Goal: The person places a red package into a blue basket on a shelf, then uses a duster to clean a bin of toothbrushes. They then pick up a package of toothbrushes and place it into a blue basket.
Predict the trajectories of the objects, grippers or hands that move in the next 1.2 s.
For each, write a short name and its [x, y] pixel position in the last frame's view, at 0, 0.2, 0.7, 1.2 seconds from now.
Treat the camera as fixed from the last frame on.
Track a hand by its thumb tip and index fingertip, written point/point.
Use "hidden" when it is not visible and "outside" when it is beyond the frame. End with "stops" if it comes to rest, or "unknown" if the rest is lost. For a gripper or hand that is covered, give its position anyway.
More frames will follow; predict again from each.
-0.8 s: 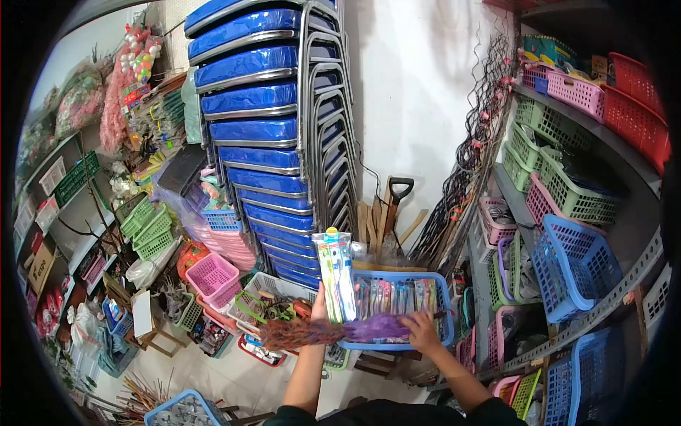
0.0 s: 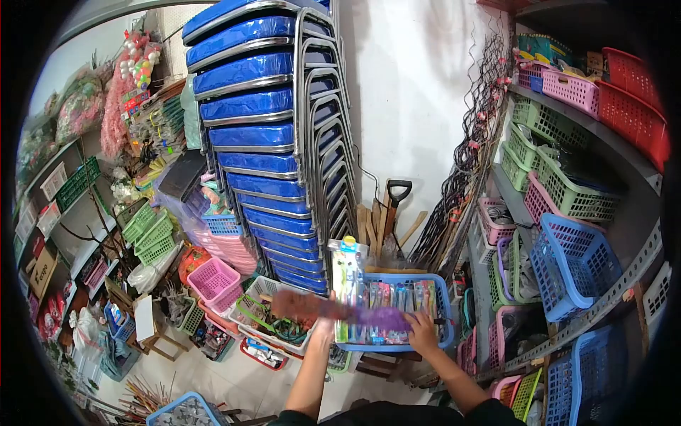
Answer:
purple and brown feather duster: [351, 313] [370, 262] [372, 293] hidden
bunch of toothbrush packages: [348, 290] [352, 304] [347, 312] [361, 300]
left hand: [326, 294]/[350, 295] [338, 301]/[358, 304] [331, 310]/[352, 312] [348, 301]/[366, 300]
right hand: [411, 329]/[405, 314] [402, 308]/[405, 294] [376, 323]/[386, 317] [371, 299]/[381, 281]

